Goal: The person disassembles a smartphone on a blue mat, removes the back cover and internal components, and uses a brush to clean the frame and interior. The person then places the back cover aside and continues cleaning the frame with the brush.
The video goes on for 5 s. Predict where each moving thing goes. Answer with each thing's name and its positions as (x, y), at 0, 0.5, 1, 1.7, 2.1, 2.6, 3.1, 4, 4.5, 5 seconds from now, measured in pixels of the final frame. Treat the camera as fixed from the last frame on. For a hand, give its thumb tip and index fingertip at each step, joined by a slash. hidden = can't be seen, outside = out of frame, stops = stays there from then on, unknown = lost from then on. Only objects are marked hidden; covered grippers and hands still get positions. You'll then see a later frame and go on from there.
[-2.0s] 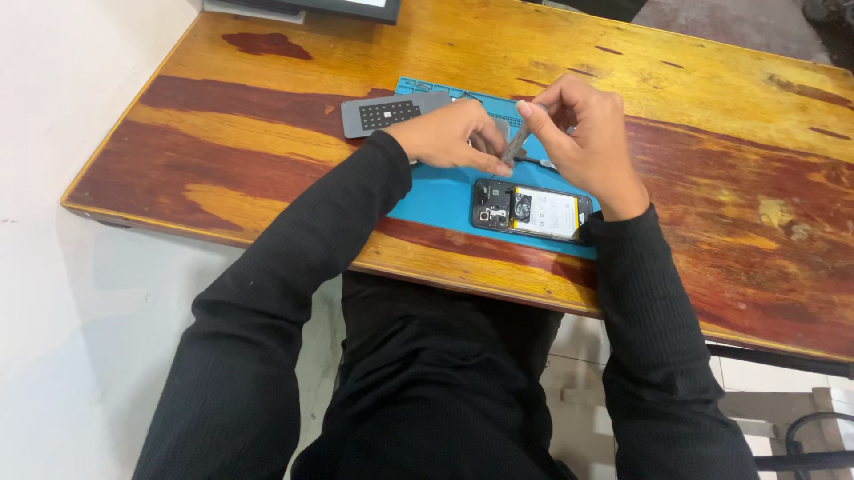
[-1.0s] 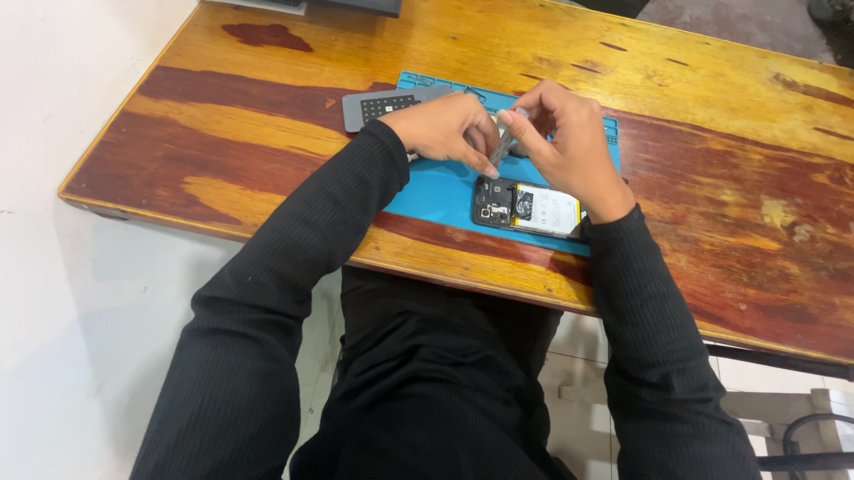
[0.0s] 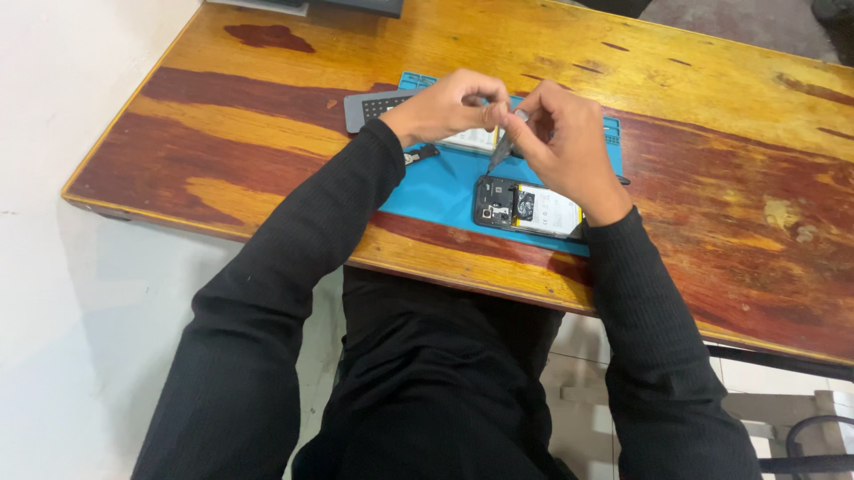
silver precision screwdriver: (504, 143) (506, 146) (523, 138) (537, 165) (535, 169) (536, 170) (523, 178) (534, 189) (533, 180) (523, 183)
left hand: (500, 116)/(496, 124) (515, 141)/(511, 139) (500, 175)/(502, 161) (521, 209)/(515, 203) (520, 214)/(514, 204) (529, 204)/(533, 196) (520, 189)/(530, 175) (526, 189)/(499, 174) (521, 216)/(515, 206) (510, 217)/(502, 207)
right hand: (503, 116)/(525, 123) (502, 120)/(529, 123) (524, 99)/(543, 117) (530, 137)/(546, 148) (531, 141)/(547, 151) (530, 163)/(555, 171) (525, 168)/(567, 170) (516, 171)/(567, 171) (528, 154)/(564, 163) (519, 157)/(551, 166)

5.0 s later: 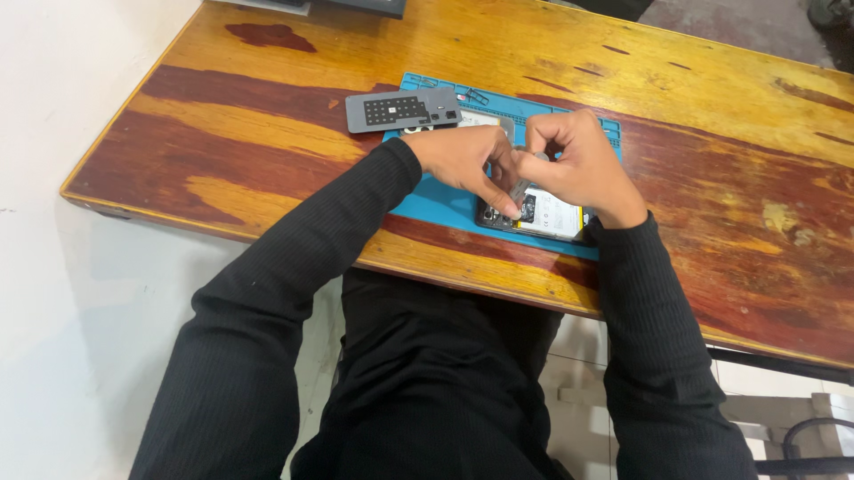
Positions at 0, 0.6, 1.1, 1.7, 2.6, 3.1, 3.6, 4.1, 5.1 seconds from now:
opened black smartphone with exposed battery: (538, 211) (538, 211) (538, 211) (538, 211) (538, 211) (540, 209) (508, 189) stops
silver precision screwdriver: (523, 184) (523, 178) (512, 193) (514, 194) (630, 123) (622, 140) (595, 149) (589, 144) (580, 151)
left hand: (511, 218)/(502, 208) (510, 202)/(498, 196) (496, 189)/(506, 174) (506, 194)/(499, 178) (528, 194)/(502, 180) (521, 235)/(550, 184) (497, 219)/(515, 158) (501, 220)/(513, 159) (566, 210)/(576, 150)
right hand: (520, 158)/(552, 167) (504, 164)/(540, 174) (505, 166)/(538, 174) (512, 162)/(547, 171) (664, 79)/(670, 107) (636, 98)/(646, 121) (605, 113)/(615, 128) (601, 109)/(610, 121) (569, 117)/(585, 123)

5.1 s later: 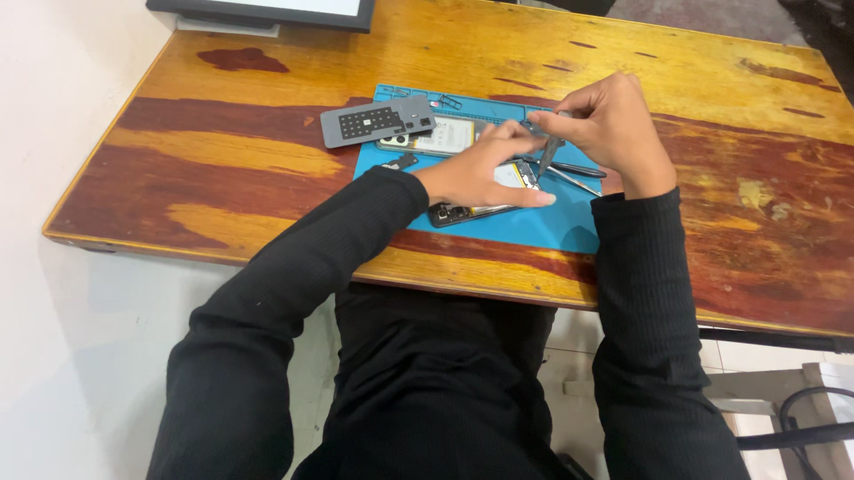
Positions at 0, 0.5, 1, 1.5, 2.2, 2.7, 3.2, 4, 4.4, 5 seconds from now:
silver precision screwdriver: (551, 148) (549, 149) (549, 132) (546, 131) (537, 133) (541, 133) (542, 128) (571, 126) (612, 93) (543, 158)
left hand: (542, 206)/(547, 147) (527, 186)/(532, 147) (503, 208)/(505, 163) (500, 208)/(503, 165) (513, 207)/(525, 140) (526, 188)/(519, 160) (530, 156)/(535, 129) (488, 178)/(477, 157) (476, 146)/(468, 141) (456, 240)/(450, 175)
right hand: (537, 116)/(554, 120) (535, 112)/(554, 124) (543, 93)/(561, 112) (542, 95)/(560, 112) (527, 99)/(544, 115) (530, 88)/(552, 115) (530, 85)/(543, 101) (570, 58)/(591, 105) (580, 59)/(601, 95) (527, 219)/(513, 164)

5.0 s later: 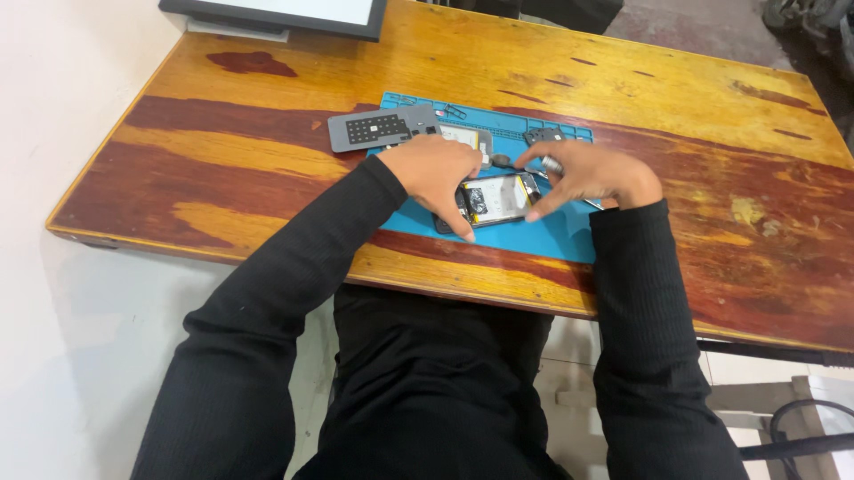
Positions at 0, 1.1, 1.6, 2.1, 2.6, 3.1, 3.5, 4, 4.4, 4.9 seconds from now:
opened black smartphone with exposed battery: (486, 201) (497, 172) (498, 175) (493, 189) (492, 189) (505, 167) (510, 139) (516, 129) (512, 124) (506, 109)
silver precision screwdriver: (552, 165) (561, 147) (562, 159) (551, 173) (543, 172) (567, 158) (601, 170) (596, 154) (596, 143) (603, 165)
left hand: (465, 241)/(461, 178) (468, 198)/(480, 141) (464, 177)/(471, 159) (455, 203)/(472, 170) (457, 209)/(479, 165) (487, 178)/(490, 157) (494, 103)/(487, 129) (469, 72)/(479, 113) (476, 81)/(478, 108) (464, 59)/(474, 88)
right hand: (534, 224)/(522, 170) (528, 176)/(542, 154) (528, 178)/(538, 170) (528, 225)/(524, 179) (529, 226)/(528, 184) (535, 192)/(530, 162) (560, 103)/(547, 141) (594, 78)/(564, 137) (617, 69)/(564, 118) (567, 102)/(559, 112)

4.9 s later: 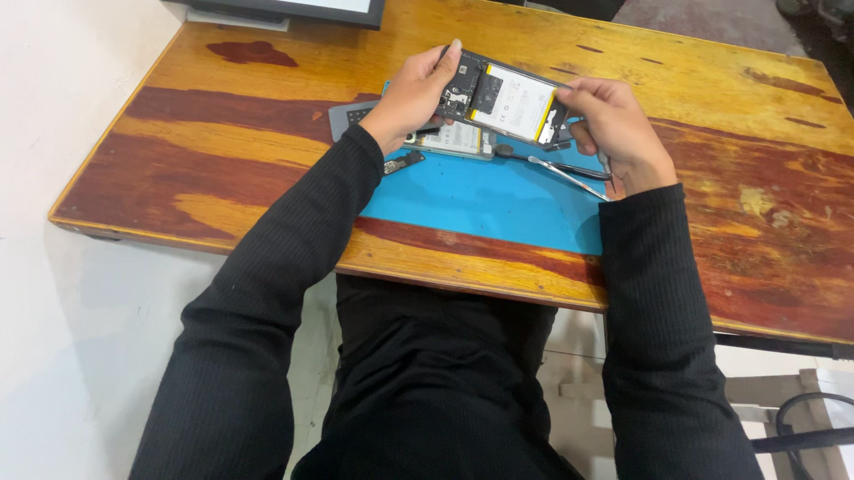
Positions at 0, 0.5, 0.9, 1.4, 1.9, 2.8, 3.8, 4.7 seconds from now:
opened black smartphone with exposed battery: (500, 99) (466, 142) (456, 158) (459, 148) (450, 140) (405, 86) (395, 110) (394, 97)
silver precision screwdriver: (600, 155) (556, 119) (560, 116) (563, 116) (566, 117) (559, 133) (511, 130) (503, 120)
smartphone in clear case with triple camera: (444, 137) (444, 137) (444, 137) (444, 137) (444, 137) (444, 137) (435, 137) (433, 121)
left hand: (456, 48)/(467, 77) (476, 99)/(495, 133) (449, 184)/(479, 148) (453, 176)/(483, 134) (461, 140)/(491, 125) (421, 58)/(405, 54) (409, 153)/(385, 85) (411, 137)/(383, 69)
right hand: (563, 90)/(555, 101) (518, 126)/(516, 113) (529, 102)/(514, 114) (515, 115)/(505, 114) (547, 119)/(542, 122) (535, 144)/(542, 131) (482, 161)/(481, 123) (479, 149)/(481, 116)

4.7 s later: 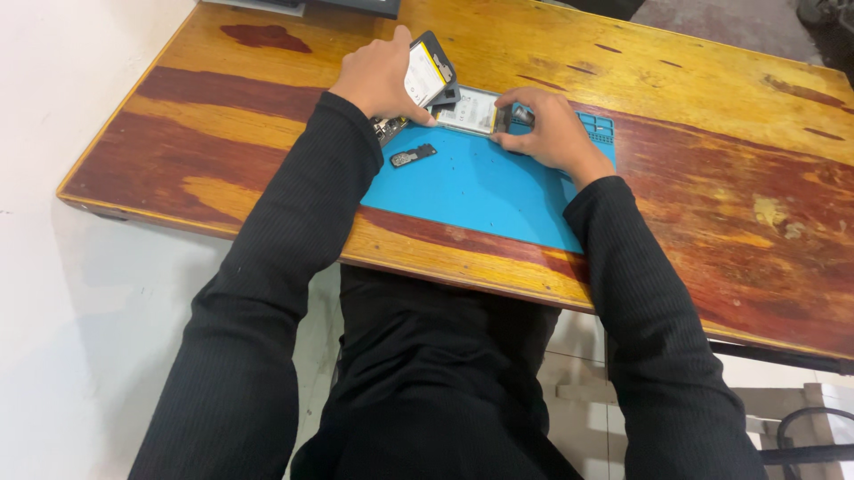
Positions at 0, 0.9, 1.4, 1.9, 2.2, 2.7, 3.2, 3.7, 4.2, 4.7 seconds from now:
opened black smartphone with exposed battery: (411, 85) (396, 65) (398, 69) (369, 49) (365, 50) (376, 45) stops
silver precision screwdriver: (522, 115) (565, 98) (590, 88) (583, 149) (578, 193) (568, 281) (566, 285) (543, 247) (529, 220) (515, 194)
gray phone-shaped cover plate with black grid: (440, 99) (440, 99) (440, 99) (404, 92) (421, 73) (465, 246) (494, 242) (471, 211) (450, 189) (439, 172)
left hand: (427, 127)/(401, 56) (413, 94)/(379, 24) (410, 103)/(389, 35) (391, 58)/(355, 29) (389, 55)/(352, 26) (395, 52)/(366, 28) (396, 57)/(367, 14) (395, 59)/(367, 15) (399, 60)/(362, 20) (398, 58)/(373, 12)
right hand: (495, 142)/(499, 109) (424, 145)/(416, 138) (561, 89)/(567, 78) (445, 111)/(439, 77) (451, 81)/(453, 79) (548, 262)/(539, 247) (548, 265)/(544, 254) (529, 237)/(522, 221) (515, 212)/(503, 196) (514, 187)/(494, 171)

